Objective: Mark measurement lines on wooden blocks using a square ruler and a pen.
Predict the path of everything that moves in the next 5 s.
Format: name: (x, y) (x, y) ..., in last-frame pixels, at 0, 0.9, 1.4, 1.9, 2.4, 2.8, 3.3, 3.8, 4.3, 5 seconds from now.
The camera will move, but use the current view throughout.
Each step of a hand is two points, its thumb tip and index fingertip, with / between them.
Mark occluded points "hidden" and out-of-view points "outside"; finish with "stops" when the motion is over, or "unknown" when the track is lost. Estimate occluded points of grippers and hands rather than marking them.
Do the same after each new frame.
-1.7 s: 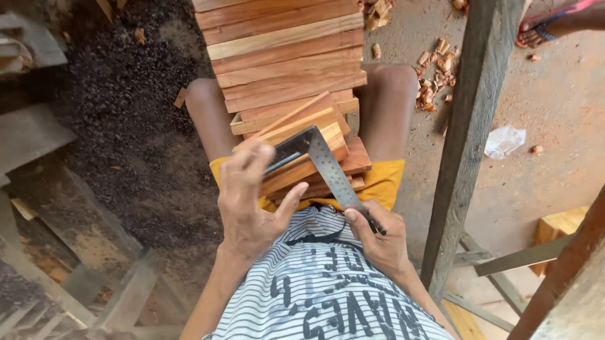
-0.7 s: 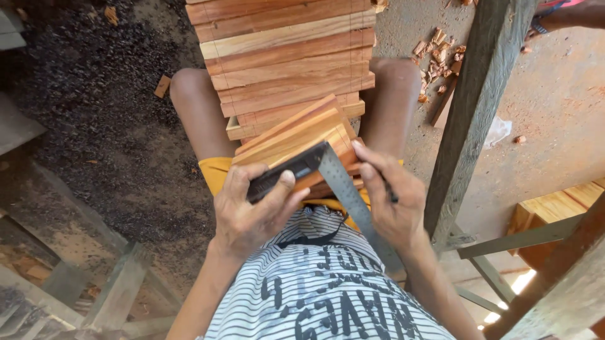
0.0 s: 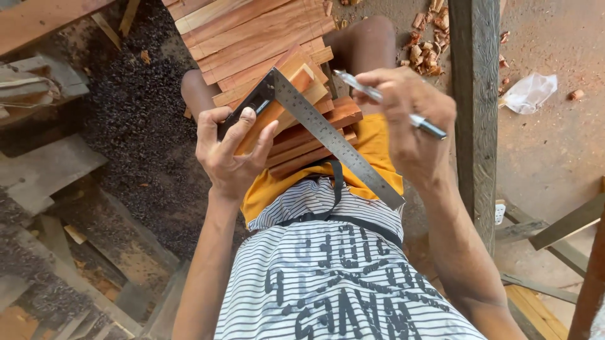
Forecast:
steel try square with black handle: (307, 113) (306, 115) (305, 116) (303, 116) (305, 117) (305, 119) (430, 134) (375, 132) (279, 91) (304, 117)
silver and black pen: (389, 104) (348, 105) (349, 108) (350, 108) (343, 103) (404, 146) (446, 185) (390, 171) (335, 88) (352, 136)
yellow-orange wooden block: (282, 106) (280, 102) (279, 104) (280, 104) (279, 105) (286, 105) (294, 105) (282, 132) (271, 128) (284, 145)
reddish wooden block: (279, 64) (279, 64) (279, 64) (279, 64) (279, 64) (279, 64) (279, 64) (279, 64) (269, 93) (283, 124)
left hand: (272, 126)/(252, 114) (273, 129)/(253, 110) (272, 128)/(252, 116) (273, 130)/(253, 116) (274, 131)/(255, 118) (268, 137)/(256, 131) (282, 119)/(262, 98) (296, 180)/(315, 170) (222, 110)/(226, 106) (253, 129)/(250, 102)
right hand: (389, 90)/(364, 85) (323, 103)/(319, 86) (324, 104)/(320, 88) (327, 105)/(321, 89) (318, 98)/(315, 83) (373, 125)/(361, 128) (404, 176)/(404, 161) (352, 166)/(346, 151) (312, 105)/(322, 81) (327, 147)/(339, 131)

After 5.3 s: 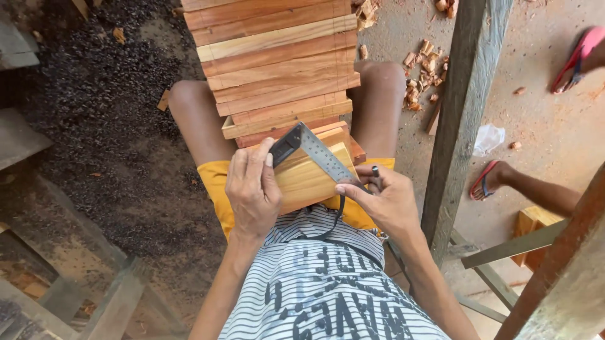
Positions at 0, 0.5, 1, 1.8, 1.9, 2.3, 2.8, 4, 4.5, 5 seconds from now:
steel try square with black handle: (324, 157) (332, 164) (334, 165) (333, 165) (333, 166) (358, 176) (478, 212) (346, 118) (322, 108) (321, 104)
silver and black pen: (376, 176) (374, 181) (370, 187) (369, 179) (372, 190) (421, 245) (443, 262) (392, 174) (355, 148) (352, 147)
yellow-orange wooden block: (307, 178) (311, 163) (307, 166) (306, 166) (306, 166) (313, 188) (324, 184) (323, 169) (317, 149) (315, 145)
left hand: (270, 156)/(269, 137) (301, 160)/(289, 141) (303, 163)/(293, 143) (302, 161)/(291, 142) (301, 161)/(290, 143) (320, 194)/(304, 182) (349, 219)/(340, 180) (335, 187)/(318, 139) (325, 178)/(340, 152) (322, 175)/(340, 149)
right hand: (340, 183)/(351, 171) (383, 169)/(381, 160) (351, 172)/(356, 157) (345, 165)/(349, 154) (350, 176)/(352, 164) (401, 219)/(380, 206) (421, 239)/(417, 221) (365, 181)/(362, 183) (336, 157)/(332, 159) (336, 153)/(329, 156)

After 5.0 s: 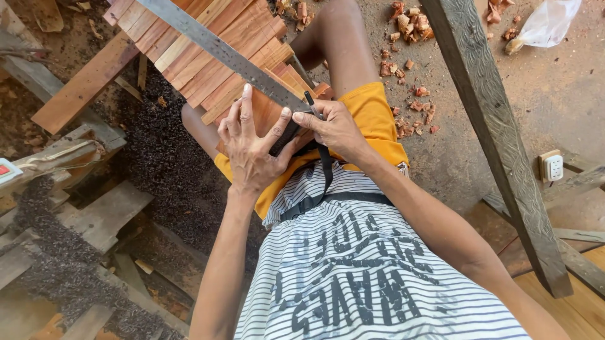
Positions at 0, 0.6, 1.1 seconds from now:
silver and black pen: (311, 104) (333, 91) (371, 57)
right hand: (298, 116)/(296, 122) (317, 98)/(317, 100) (362, 45)/(345, 49)

